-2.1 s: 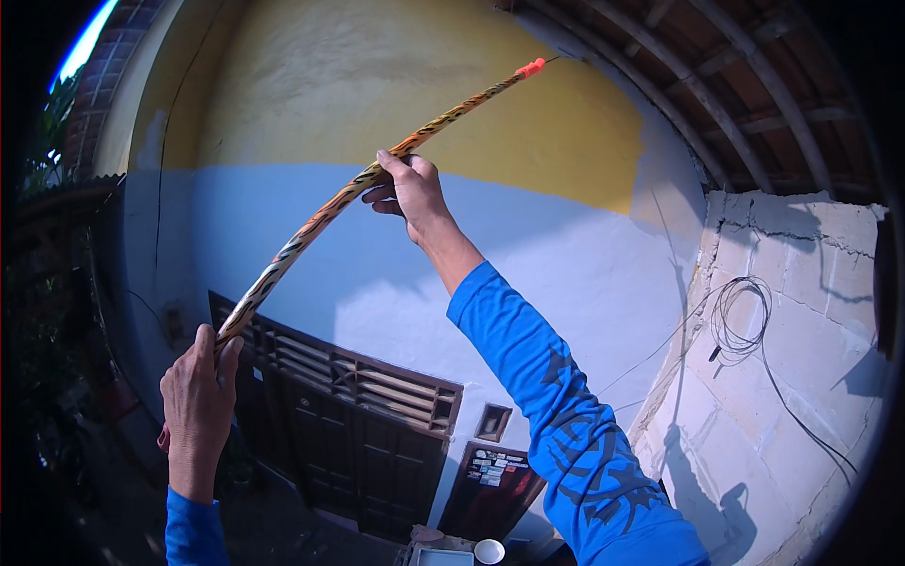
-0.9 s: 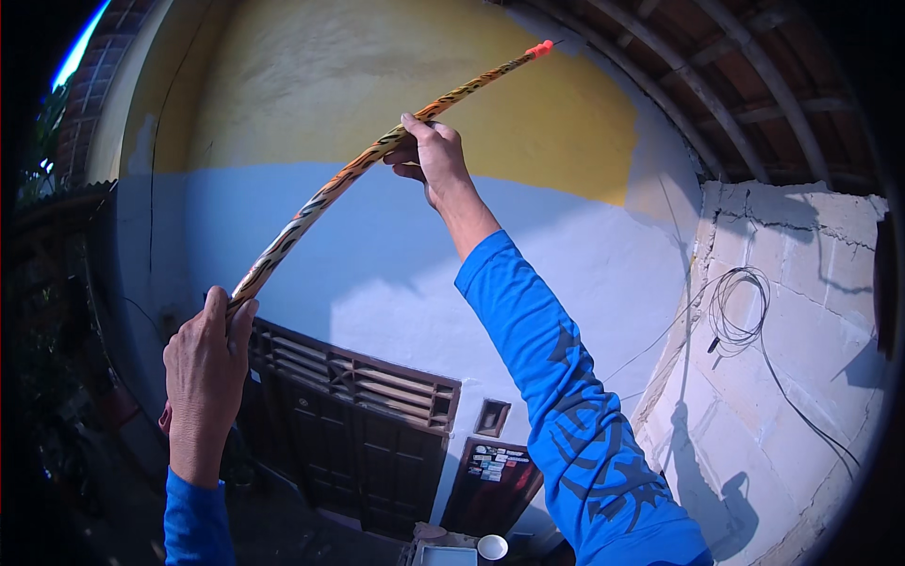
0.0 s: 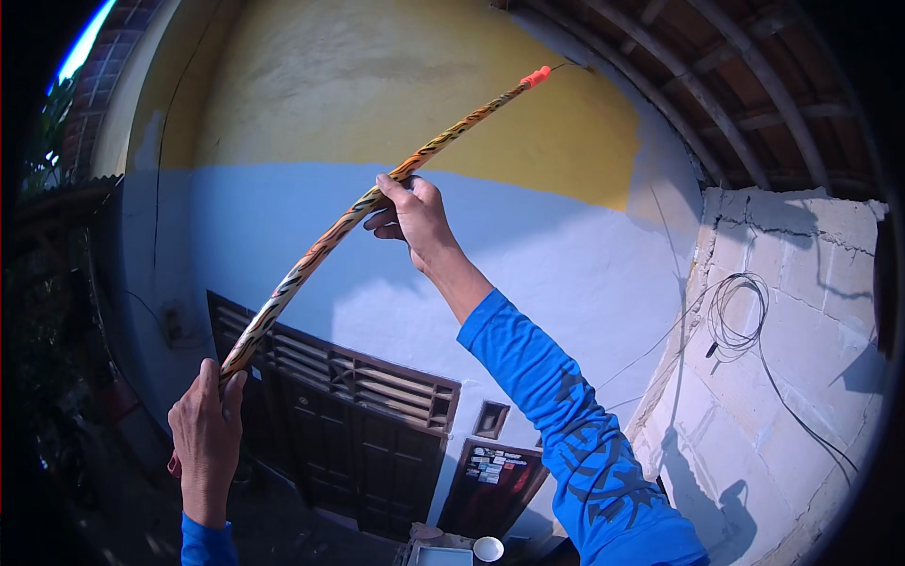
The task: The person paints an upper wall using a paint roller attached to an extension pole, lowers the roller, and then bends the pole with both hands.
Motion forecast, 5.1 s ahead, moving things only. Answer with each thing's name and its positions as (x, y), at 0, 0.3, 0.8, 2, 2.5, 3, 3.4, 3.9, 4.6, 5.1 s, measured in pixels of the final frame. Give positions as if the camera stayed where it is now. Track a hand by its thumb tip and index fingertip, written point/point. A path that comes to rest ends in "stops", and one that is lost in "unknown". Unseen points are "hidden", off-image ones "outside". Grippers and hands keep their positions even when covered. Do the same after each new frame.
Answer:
paint roller on patterned extension pole: (382, 191) (390, 181) (405, 150) (395, 207) (410, 175) (412, 170) (397, 208) (400, 213) (415, 178) (406, 207)
left hand: (233, 377)/(215, 392) (240, 361)/(220, 378) (256, 311)/(234, 328) (250, 393)/(232, 405) (262, 348)/(240, 362) (265, 338)/(244, 349) (258, 388)/(240, 399) (254, 393)/(235, 406) (275, 338)/(253, 348) (262, 384)/(242, 398)
right hand: (383, 175)/(384, 189) (393, 163)/(391, 179) (416, 127)/(412, 143) (394, 192)/(396, 205) (421, 153)/(418, 167) (424, 148)/(422, 162) (396, 193)/(398, 205) (399, 196)/(400, 210) (432, 149)/(428, 165) (412, 186)/(411, 202)

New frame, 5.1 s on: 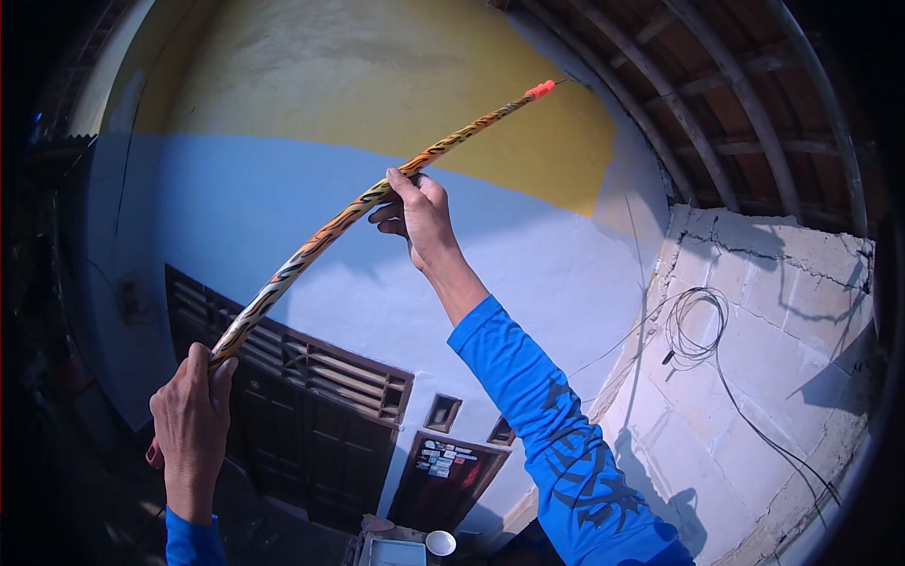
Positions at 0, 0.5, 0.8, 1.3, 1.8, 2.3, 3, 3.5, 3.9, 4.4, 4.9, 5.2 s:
paint roller on patterned extension pole: (386, 187) (388, 198) (398, 180) (385, 208) (400, 193) (391, 216) (383, 195) (387, 173) (370, 183) (393, 155) (361, 166) (358, 175)
left hand: (222, 363)/(201, 377) (226, 377)/(204, 386) (246, 339)/(222, 350) (234, 379)/(213, 388) (254, 353)/(232, 368) (245, 395)/(224, 404) (234, 376)/(212, 384) (229, 348)/(207, 359) (212, 368)/(191, 381) (246, 312)/(223, 324) (198, 355)/(178, 369) (200, 354)/(178, 368)
right hand: (392, 168)/(388, 184) (398, 178)/(392, 194) (425, 151)/(418, 165) (404, 182)/(399, 198) (425, 164)/(417, 177) (407, 190)/(402, 205) (400, 171)/(395, 188) (411, 146)/(403, 160) (388, 156)/(382, 174) (424, 124)/(415, 139) (380, 140)/(372, 158) (376, 147)/(370, 165)

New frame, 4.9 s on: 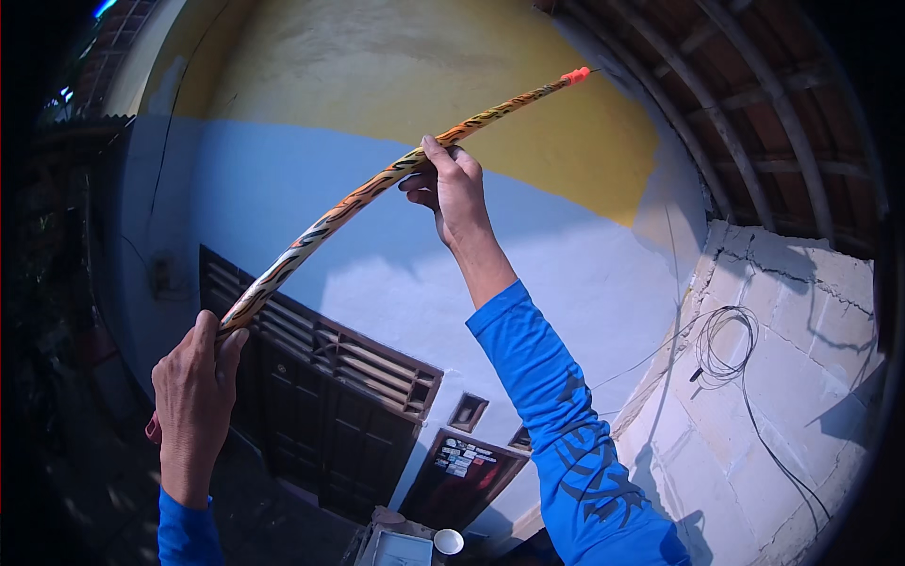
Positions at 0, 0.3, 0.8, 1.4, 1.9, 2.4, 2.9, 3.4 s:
paint roller on patterned extension pole: (412, 161) (407, 170) (434, 140) (428, 195) (460, 185) (461, 265) (434, 381) (377, 491)
left hand: (234, 334)/(212, 346) (235, 333)/(212, 345) (268, 288)/(243, 299) (253, 368)/(233, 380) (301, 344)/(279, 356) (277, 492)/(263, 491) (337, 556)/(323, 558) outside
right hand: (430, 136)/(421, 154) (426, 144)/(419, 161) (455, 116)/(447, 130) (443, 172)/(436, 188) (478, 162)/(469, 174) (469, 239)/(456, 247) (365, 484)/(363, 485) (347, 537)/(347, 542)

